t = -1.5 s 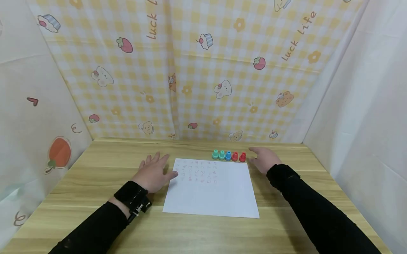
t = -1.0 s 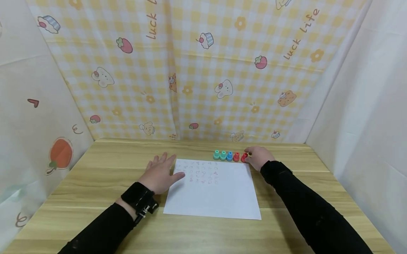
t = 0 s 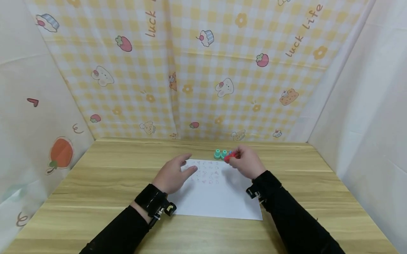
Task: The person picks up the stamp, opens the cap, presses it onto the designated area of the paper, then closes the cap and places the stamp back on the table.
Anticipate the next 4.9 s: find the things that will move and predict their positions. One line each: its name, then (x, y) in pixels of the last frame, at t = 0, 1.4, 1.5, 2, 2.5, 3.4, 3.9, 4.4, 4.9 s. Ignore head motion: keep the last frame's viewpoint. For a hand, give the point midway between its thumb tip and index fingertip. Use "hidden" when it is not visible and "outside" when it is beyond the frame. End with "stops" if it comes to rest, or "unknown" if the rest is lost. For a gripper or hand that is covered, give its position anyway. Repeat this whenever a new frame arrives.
small red stamp: (230, 157) (207, 169) (206, 169) (205, 169) (206, 168) (225, 155) (223, 158) stops
red stamp cap: hidden (204, 169) (204, 169) (203, 169) (203, 168) (195, 159) stops
left hand: (192, 161) (205, 173) (204, 173) (204, 172) (203, 171) (195, 162) stops
right hand: (228, 159) (202, 170) (202, 170) (202, 171) (203, 169) (221, 155) (220, 157) stops

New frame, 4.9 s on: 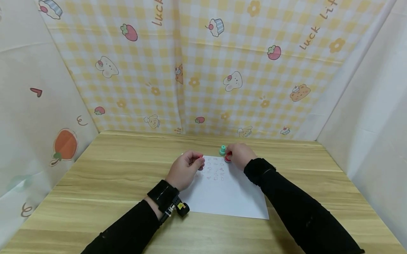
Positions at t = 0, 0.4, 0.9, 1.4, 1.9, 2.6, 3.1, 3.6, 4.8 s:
small red stamp: (228, 158) (227, 158) (227, 158) (228, 159) (228, 159) (228, 158) (234, 147) (221, 161) (215, 166)
red stamp cap: (201, 156) (201, 156) (201, 156) (202, 157) (202, 157) (203, 158) (203, 160) (207, 164) (210, 165)
left hand: (201, 159) (201, 160) (201, 160) (202, 161) (203, 161) (203, 162) (203, 163) (208, 165) (211, 167)
right hand: (225, 157) (225, 157) (225, 158) (225, 158) (225, 158) (226, 158) (233, 147) (221, 163) (213, 167)

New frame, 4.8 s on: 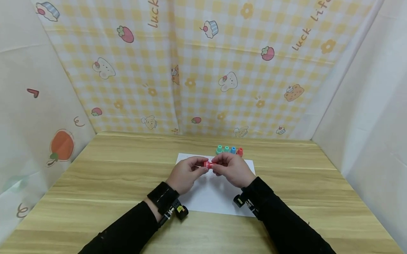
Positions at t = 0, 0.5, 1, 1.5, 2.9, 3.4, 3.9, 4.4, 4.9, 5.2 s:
small red stamp: (211, 165) (210, 166) (229, 150) (254, 148) (260, 161) hidden hidden hidden hidden (261, 161)
small red stamp: (240, 152) (240, 152) (240, 152) (240, 152) (240, 152) (240, 152) (239, 152) (240, 153) (234, 151) (215, 157)
left hand: (207, 166) (207, 168) (199, 156) (198, 156) (198, 156) (198, 156) (200, 158) stops
right hand: (209, 166) (208, 168) (228, 150) (253, 144) (259, 157) (247, 150) (237, 149) (239, 150) (231, 151) (215, 158)

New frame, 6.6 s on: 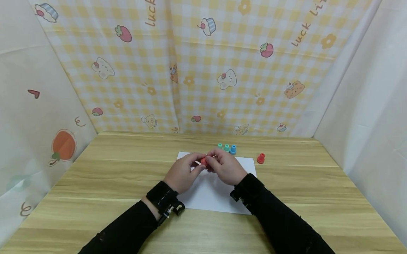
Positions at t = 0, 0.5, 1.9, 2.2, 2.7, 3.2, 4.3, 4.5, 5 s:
small red stamp: (205, 162) (205, 161) (204, 161) (204, 161) (204, 162) (205, 162) (214, 156) (219, 149) (225, 149)
right hand: (204, 161) (203, 162) (202, 162) (201, 162) (200, 164) (202, 163) (211, 154) (215, 149) (221, 150)

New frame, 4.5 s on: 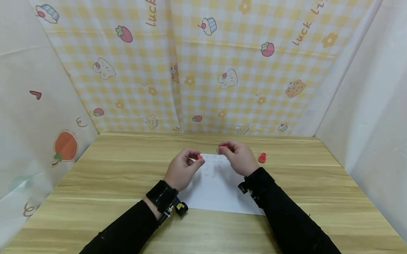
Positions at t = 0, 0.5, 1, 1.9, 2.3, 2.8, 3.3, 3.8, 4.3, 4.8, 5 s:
small red stamp: (220, 149) (226, 149) (227, 155) (226, 159) (226, 160) (225, 160) (225, 160) (225, 160) (225, 160) (225, 160) (227, 154)
right hand: (216, 149) (222, 150) (222, 156) (222, 159) (222, 160) (222, 161) (222, 161) (222, 162) (221, 162) (222, 161) (224, 154)

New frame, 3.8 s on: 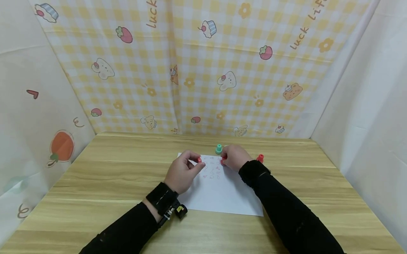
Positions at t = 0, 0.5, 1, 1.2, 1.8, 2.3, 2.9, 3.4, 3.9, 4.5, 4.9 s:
small red stamp: (223, 162) (223, 161) (223, 161) (226, 155) (235, 147) (235, 148) (214, 160) (211, 164) (210, 165) stops
red stamp cap: (199, 160) (199, 161) (199, 160) (199, 160) (200, 160) (200, 160) (204, 162) (206, 164) stops
left hand: (200, 162) (200, 162) (200, 162) (199, 163) (200, 163) (201, 164) (205, 165) (207, 167) (207, 169) stops
right hand: (220, 163) (220, 163) (220, 162) (222, 155) (234, 148) (233, 149) (213, 163) (210, 166) (209, 167) stops

